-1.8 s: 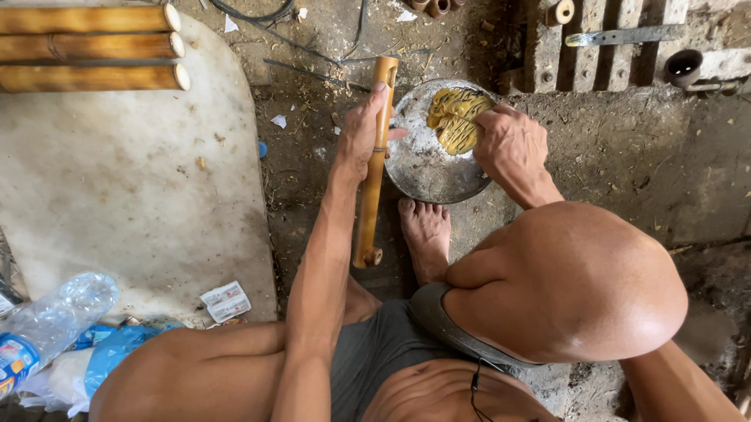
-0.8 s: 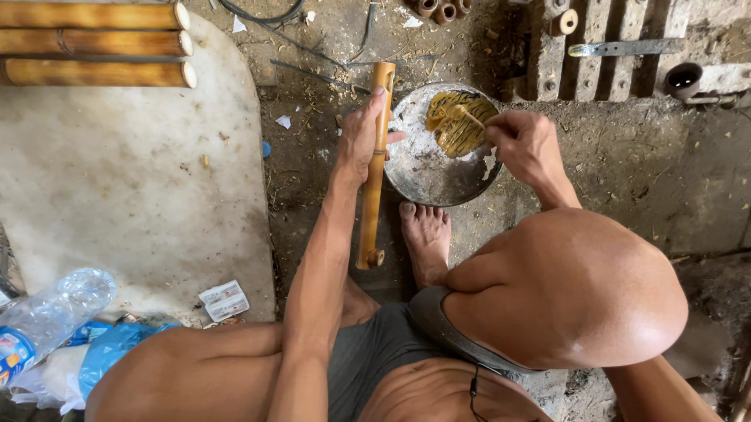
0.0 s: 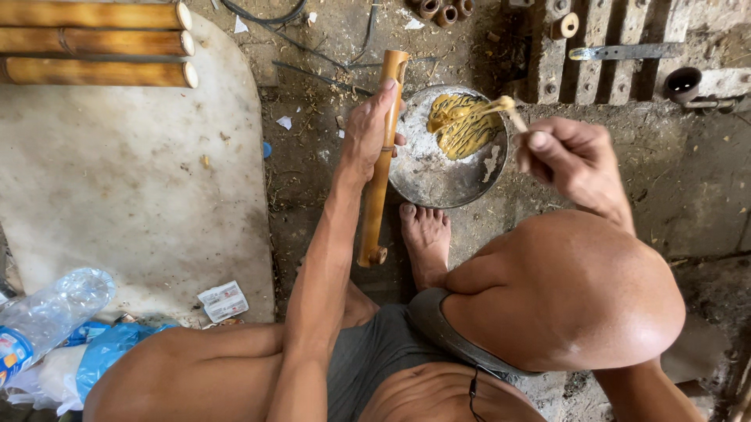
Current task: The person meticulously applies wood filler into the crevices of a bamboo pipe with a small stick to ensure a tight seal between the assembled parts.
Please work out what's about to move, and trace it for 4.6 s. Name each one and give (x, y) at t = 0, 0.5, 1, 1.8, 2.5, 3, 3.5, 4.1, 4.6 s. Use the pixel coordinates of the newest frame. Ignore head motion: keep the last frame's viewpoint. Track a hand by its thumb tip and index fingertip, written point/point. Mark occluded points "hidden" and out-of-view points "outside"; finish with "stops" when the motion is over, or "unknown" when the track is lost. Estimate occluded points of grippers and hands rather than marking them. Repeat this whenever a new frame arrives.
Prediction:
bamboo pipe with side hole and spout: (383, 159) (387, 159) (402, 163) (410, 168) (399, 161) (399, 153) (405, 160) stops
small wooden applicator stick: (519, 123) (630, 106) (546, 57) (466, 63) (471, 53) (463, 60) (480, 43) (479, 46) (474, 49)
left hand: (387, 83)/(406, 96) (393, 77)/(419, 106) (404, 72)/(439, 95) (411, 65)/(452, 88) (402, 68)/(417, 101) (405, 65)/(420, 93) (421, 64)/(434, 104) (419, 65)/(429, 111) (421, 72)/(429, 113)
right hand: (535, 137)/(520, 157) (624, 146)/(637, 121) (569, 75)/(568, 69) (490, 77)/(484, 77) (502, 65)/(491, 77) (503, 75)/(491, 101) (517, 39)/(501, 51) (520, 47)/(500, 44) (509, 46)/(497, 50)

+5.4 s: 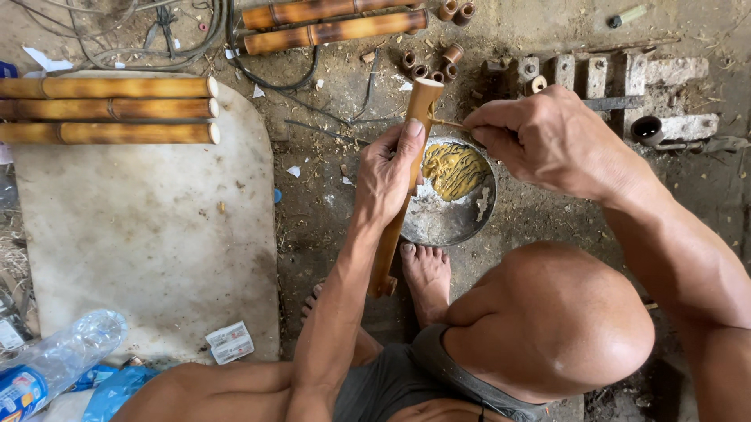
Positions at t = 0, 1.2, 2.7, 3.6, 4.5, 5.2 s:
bamboo pipe with side hole and spout: (405, 190) (407, 198) (400, 209) (386, 209) stops
small wooden applicator stick: (453, 123) (466, 119) (460, 100) (450, 165) (446, 172) (489, 166)
left hand: (415, 133)/(429, 136) (411, 125)/(431, 144) (400, 124)/(426, 143) (388, 135)/(397, 156) (390, 134)/(394, 151) (391, 130)/(400, 152)
right hand: (474, 132)/(463, 134) (489, 122)/(472, 153) (487, 111)/(476, 112) (467, 163)/(471, 187) (455, 174)/(452, 182) (492, 182)/(494, 162)

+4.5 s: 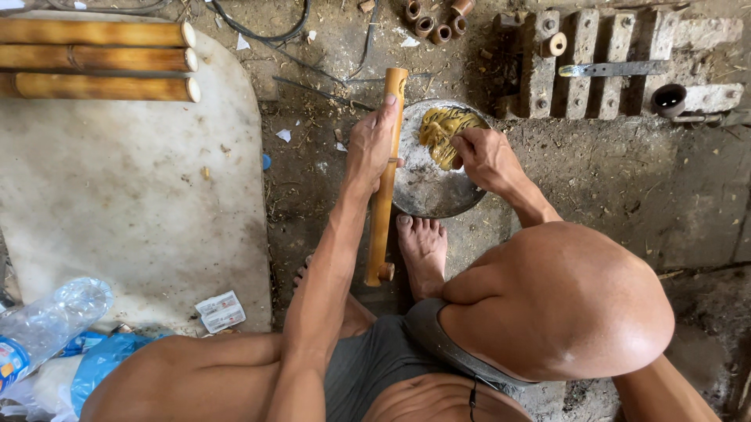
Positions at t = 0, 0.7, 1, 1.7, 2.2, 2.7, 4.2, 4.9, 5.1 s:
bamboo pipe with side hole and spout: (386, 177) (386, 177) (385, 176) (386, 174) (409, 190) (416, 190) (401, 196) stops
small wooden applicator stick: (449, 141) (497, 136) (479, 120) (564, 95) (483, 93) (629, 73) (453, 69) hidden hidden
left hand: (390, 96)/(393, 116) (391, 92)/(400, 118) (390, 95)/(398, 119) (390, 92)/(404, 106) (422, 94)/(453, 127) (450, 111)/(447, 145) (416, 90)/(452, 117) stops
right hand: (458, 143)/(455, 152) (499, 154)/(503, 131) (488, 138)/(483, 146) (570, 113)/(560, 116) (522, 86)/(502, 89) (484, 84)/(520, 103) (481, 27)/(529, 60) (494, 22)/(518, 60) (519, 39)/(531, 73)

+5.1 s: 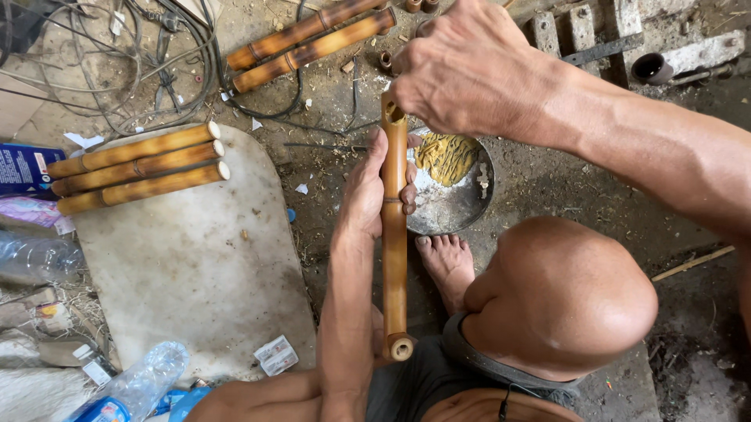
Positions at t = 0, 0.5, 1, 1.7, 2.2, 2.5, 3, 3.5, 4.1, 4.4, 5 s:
bamboo pipe with side hole and spout: (394, 223) (396, 219) (388, 222) (391, 219) (388, 220) (378, 218) (379, 207) (389, 209) stops
small wooden applicator stick: hidden hidden (385, 92) (390, 94) (404, 83) (397, 94) (463, 145) (453, 154) (447, 162) (444, 165) (441, 168)
left hand: (379, 134)/(420, 142) (380, 133)/(421, 142) (364, 131)/(408, 138) (364, 131)/(408, 138) (354, 131)/(398, 139) (344, 130)/(393, 134) (356, 138)/(391, 146) (366, 140)/(394, 152) (361, 142)/(389, 154) stops
right hand: (444, 74)/(454, 99) (407, 68)/(440, 98) (412, 69)/(452, 80) (418, 76)/(450, 103) (426, 70)/(460, 94) (412, 94)/(411, 95) (480, 135)/(471, 147) (475, 150)/(473, 166) (466, 158)/(468, 171) (454, 160)/(456, 174) (452, 169)/(449, 178)

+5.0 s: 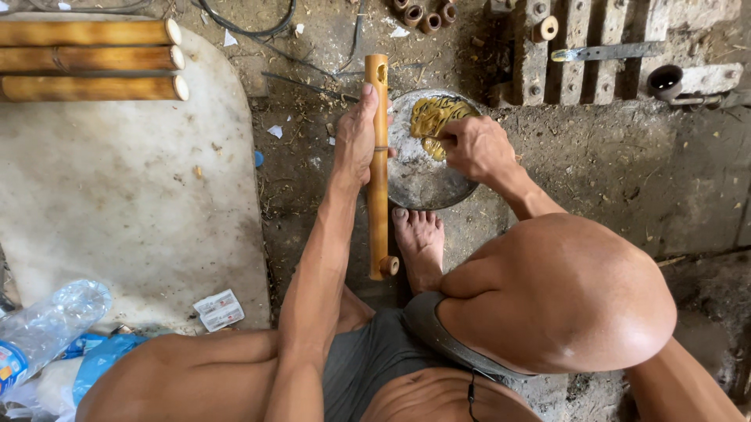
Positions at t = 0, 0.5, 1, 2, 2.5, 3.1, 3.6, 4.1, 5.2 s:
small wooden applicator stick: (438, 137) (434, 125) (440, 131) (450, 115) (432, 114) (449, 115) (457, 119) (487, 129) (473, 131)
right hand: (450, 140)/(443, 150) (444, 133)/(443, 138) (454, 138)/(445, 151) (464, 114)/(459, 124) (454, 112)/(454, 133) (459, 127)/(460, 130) (464, 117)/(451, 132) (502, 137)/(497, 150) (491, 132)/(486, 140)

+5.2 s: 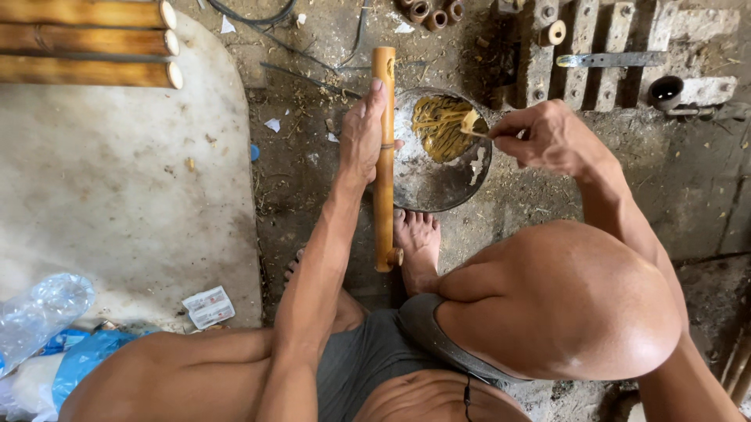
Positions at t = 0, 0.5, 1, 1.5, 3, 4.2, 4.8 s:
small wooden applicator stick: (479, 135) (492, 110) (481, 124) (478, 116) (489, 117) (485, 103) (475, 80)
left hand: (376, 85)/(389, 95) (379, 83)/(393, 98) (377, 86)/(394, 96) (379, 86)/(393, 102) (390, 88)/(406, 108) (391, 92)/(405, 111) (386, 89)/(401, 104)
right hand: (497, 137)/(491, 145) (516, 98)/(502, 111) (512, 119)/(502, 133) (503, 113)/(510, 135) (506, 121)/(501, 124) (506, 97)/(497, 106) (489, 73)/(489, 82)

